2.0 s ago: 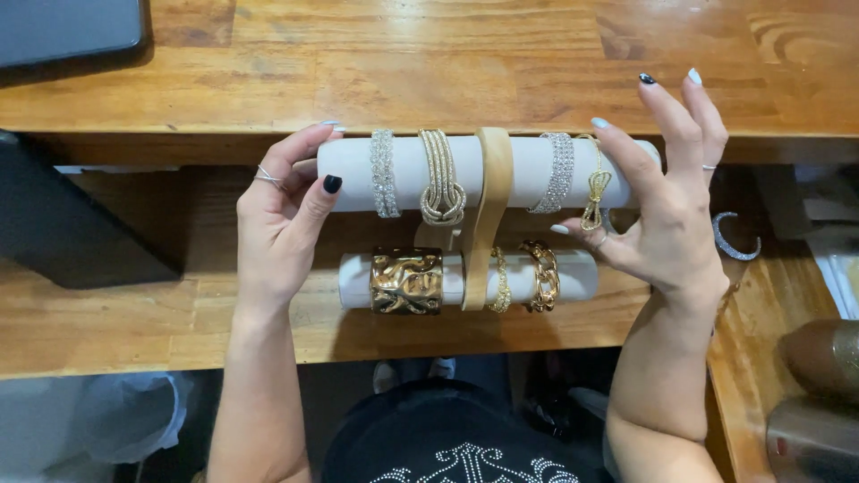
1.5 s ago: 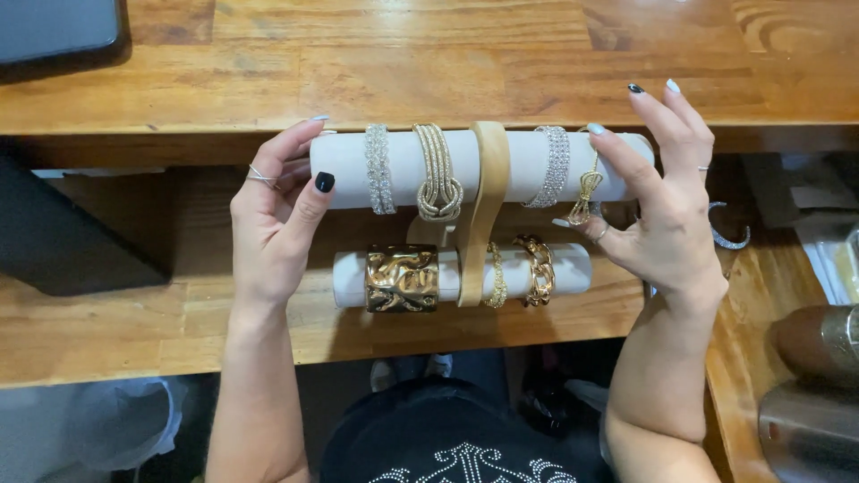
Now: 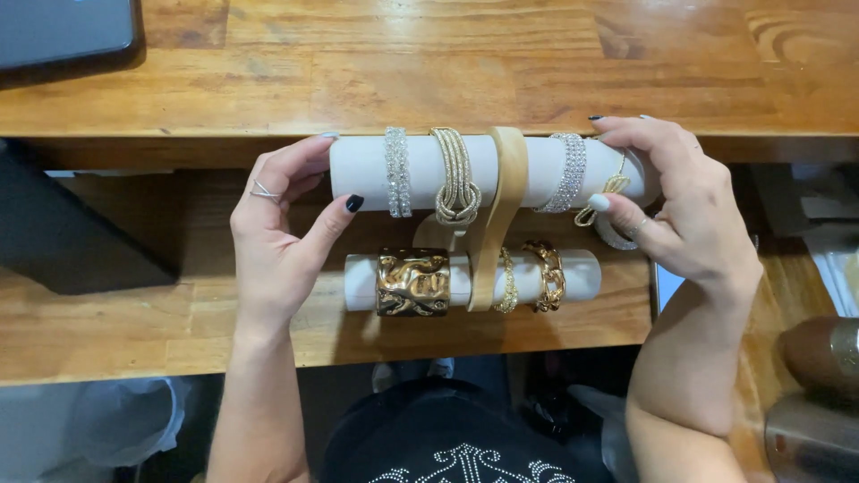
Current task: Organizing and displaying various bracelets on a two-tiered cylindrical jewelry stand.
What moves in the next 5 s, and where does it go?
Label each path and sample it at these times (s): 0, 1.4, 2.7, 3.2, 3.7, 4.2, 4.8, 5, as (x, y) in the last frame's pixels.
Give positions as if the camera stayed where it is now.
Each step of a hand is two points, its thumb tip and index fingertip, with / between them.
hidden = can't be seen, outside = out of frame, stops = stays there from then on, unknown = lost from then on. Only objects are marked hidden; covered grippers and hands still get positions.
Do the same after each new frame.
narrow silver rhinestone cuff: hidden hidden (572, 268) (575, 271) (590, 279) (585, 275) stops
left hand: (354, 195)/(326, 144) (354, 200)/(331, 149) (413, 327)/(391, 254) stops
right hand: (597, 197)/(610, 141) (724, 217)/(763, 230) (584, 286)/(587, 271) (576, 293)/(597, 238) (565, 306)/(595, 233) (553, 323)/(580, 226) (577, 301)/(575, 231) (595, 295)/(586, 229)

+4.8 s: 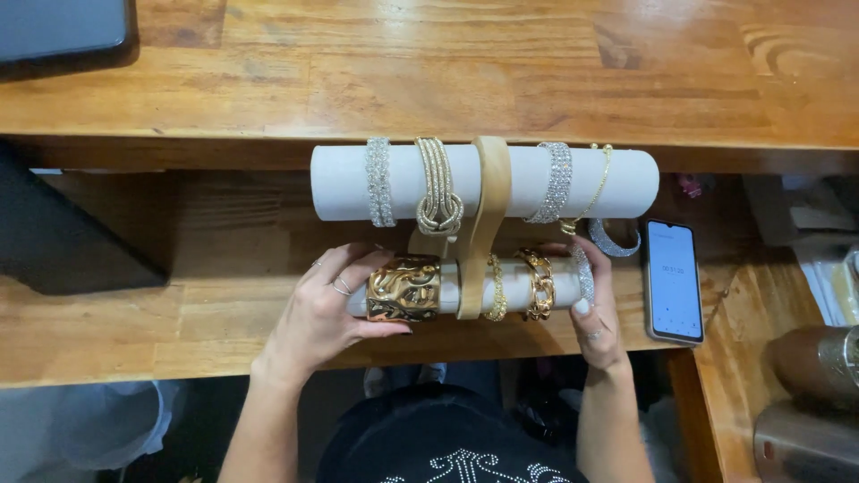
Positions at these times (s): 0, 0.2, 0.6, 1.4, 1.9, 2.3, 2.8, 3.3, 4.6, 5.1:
narrow silver rhinestone cuff: (584, 275) (585, 276) (585, 273) (583, 278) (607, 280) (591, 274) (588, 279) (594, 274) (583, 266) (586, 280)
right hand: (573, 306)/(572, 236) (591, 301)/(582, 234) (580, 298)/(585, 238) (570, 302)/(577, 236) (610, 291)/(600, 238) (592, 285)/(595, 225) (594, 285)/(584, 240) (578, 289)/(589, 229) (583, 286)/(580, 233) (600, 293)/(583, 230)

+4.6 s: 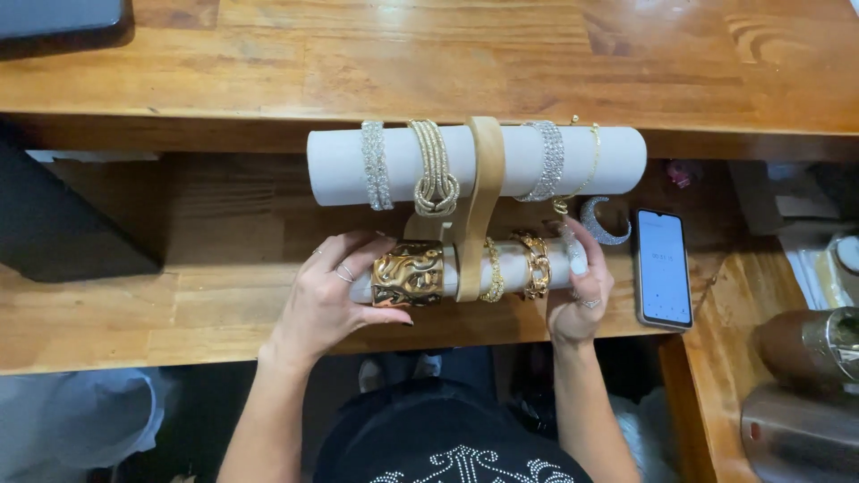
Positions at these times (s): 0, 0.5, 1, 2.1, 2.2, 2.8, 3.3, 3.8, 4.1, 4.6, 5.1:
narrow silver rhinestone cuff: (574, 251) (577, 264) (578, 262) (576, 258) (576, 258) (576, 258) (576, 258) (576, 258) (584, 271) (598, 276) hidden
wide hammered gold cuff: (408, 274) (408, 274) (408, 274) (277, 268) (260, 268) (296, 264) (282, 263) stops
left hand: (412, 316)/(392, 244) (413, 320)/(395, 239) (407, 325)/(385, 233) (295, 298)/(274, 259) (278, 301)/(242, 259) (320, 294)/(279, 249) (267, 321)/(230, 255) (424, 314)/(395, 280) (385, 277)/(418, 250) (377, 282)/(413, 254) (422, 304)/(408, 262)
right hand: (574, 272)/(571, 221) (591, 276)/(574, 216) (626, 286)/(622, 216) (487, 288)/(463, 266) (484, 289)/(464, 267) (480, 296)/(464, 270) (483, 298)/(469, 273) (562, 315)/(602, 246) (553, 298)/(548, 241) (571, 282)/(602, 240) (558, 300)/(575, 255)

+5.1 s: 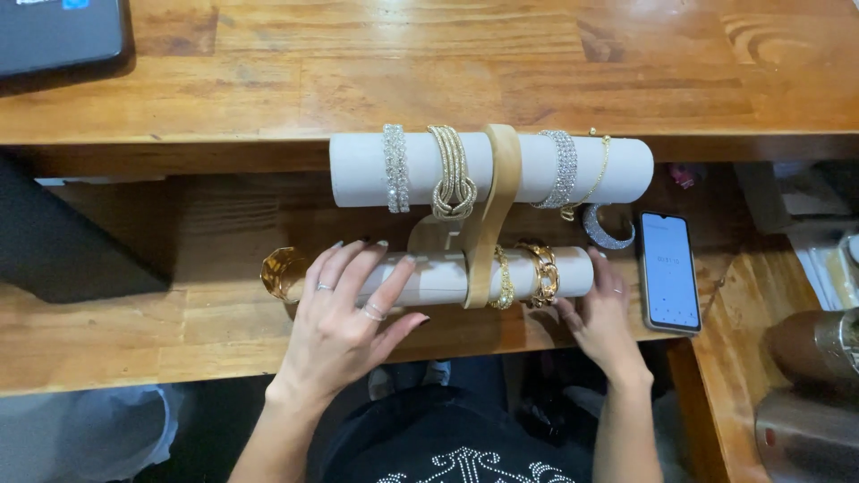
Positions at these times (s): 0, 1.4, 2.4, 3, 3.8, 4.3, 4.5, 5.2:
thin gold bow bracelet: (600, 174) (600, 174) (600, 174) (600, 174) (607, 176) (633, 266) (621, 273) (583, 294)
two-row crystal bracelet: (396, 168) (348, 183) (327, 235) (335, 256) hidden hidden hidden (327, 255)
left hand: (423, 309)/(408, 268) (374, 202)/(371, 133) (342, 264)/(328, 213) (342, 280)/(331, 239) (358, 182)/(376, 141) (354, 195)/(363, 150) (373, 196)/(379, 151) (468, 183)/(502, 149)
right hand: (562, 301)/(578, 255) (452, 212)/(472, 119) (490, 220)/(518, 155) (589, 211)/(639, 164) (571, 198)/(613, 130) (600, 279)/(640, 230) (570, 306)/(593, 263) (571, 232)/(627, 173)

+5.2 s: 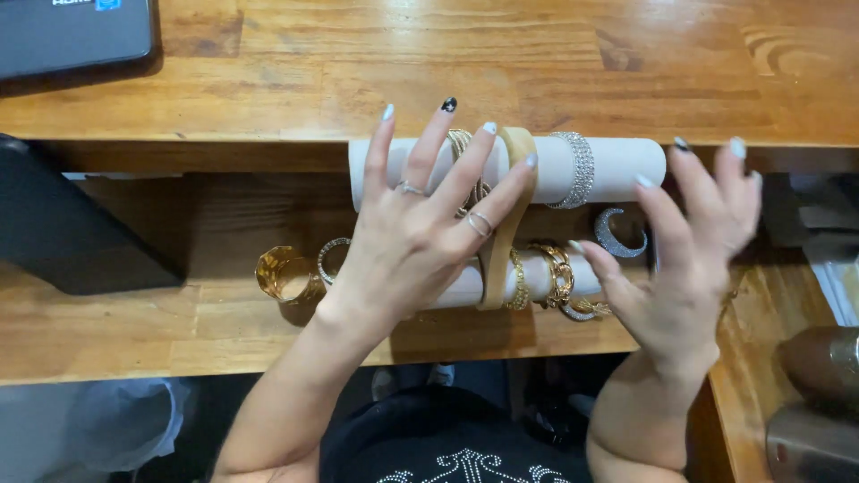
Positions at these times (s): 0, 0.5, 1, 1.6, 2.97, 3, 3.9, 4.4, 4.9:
gold rope knot bracelet: (467, 174) (325, 197) (327, 261) stops
wide multi-row rhinestone bracelet: (580, 170) (570, 179) (564, 177) (570, 176) (597, 266) stops
chunky gold chain bracelet: (560, 275) (560, 275) (560, 275) (560, 275) (560, 275) (560, 275) (559, 290) (609, 283) (595, 314)
left hand: (483, 195)/(517, 163) (355, 201)/(324, 145) (356, 282)/(331, 243) (374, 248)/(328, 182) (411, 199)/(395, 134) (411, 199)/(396, 134) (506, 298)/(529, 283) (501, 294)/(526, 284) (481, 297)/(522, 283)
right hand: (584, 245)/(642, 189) (544, 205)/(562, 136) (558, 213)/(563, 133) (553, 209)/(564, 139) (611, 265)/(619, 243) (626, 265)/(630, 246) (536, 302)/(541, 252) (581, 310)/(595, 253) (568, 334)/(599, 275)

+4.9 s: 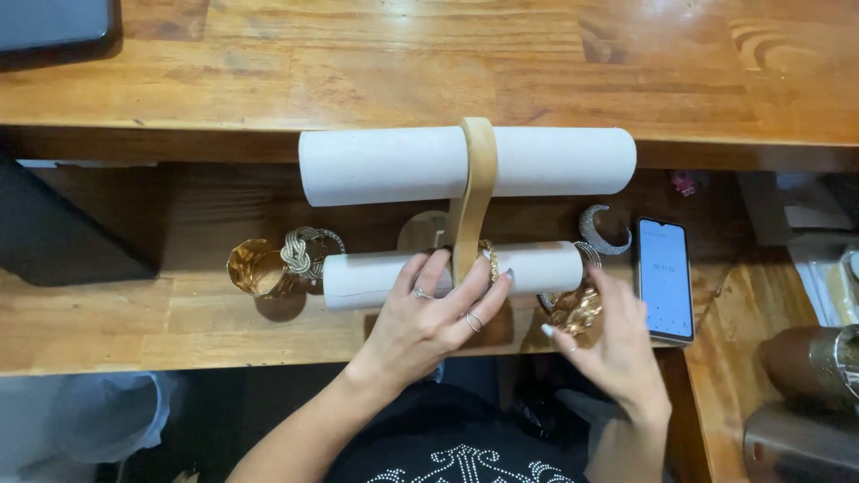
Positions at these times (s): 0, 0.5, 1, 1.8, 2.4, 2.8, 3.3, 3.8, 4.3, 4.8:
gold rope knot bracelet: (301, 251) (301, 251) (301, 251) (301, 251) (301, 251) (301, 251) (301, 258) (236, 238) (308, 299) (325, 287)
chunky gold chain bracelet: (580, 311) (518, 307) stops
slim gold link bracelet: (491, 263) (491, 263) (491, 263) (602, 270) (566, 302) (544, 303) stops
left hand: (464, 291)/(505, 278) (476, 290)/(514, 273) (433, 322)/(397, 262) (375, 304)/(370, 256) (390, 319)/(362, 254) (248, 299)/(238, 286) (322, 283)/(305, 225) (273, 269)/(243, 233) (307, 314)/(316, 270) (333, 302)/(332, 249)
right hand: (553, 330)/(587, 271) (505, 323)/(518, 288) (494, 335)/(546, 265) (578, 301)/(607, 247) (546, 303)/(577, 261) (575, 298)/(613, 258) (674, 333)/(685, 330) (651, 338)/(660, 335) (629, 334)/(639, 330) (539, 300)/(594, 231)

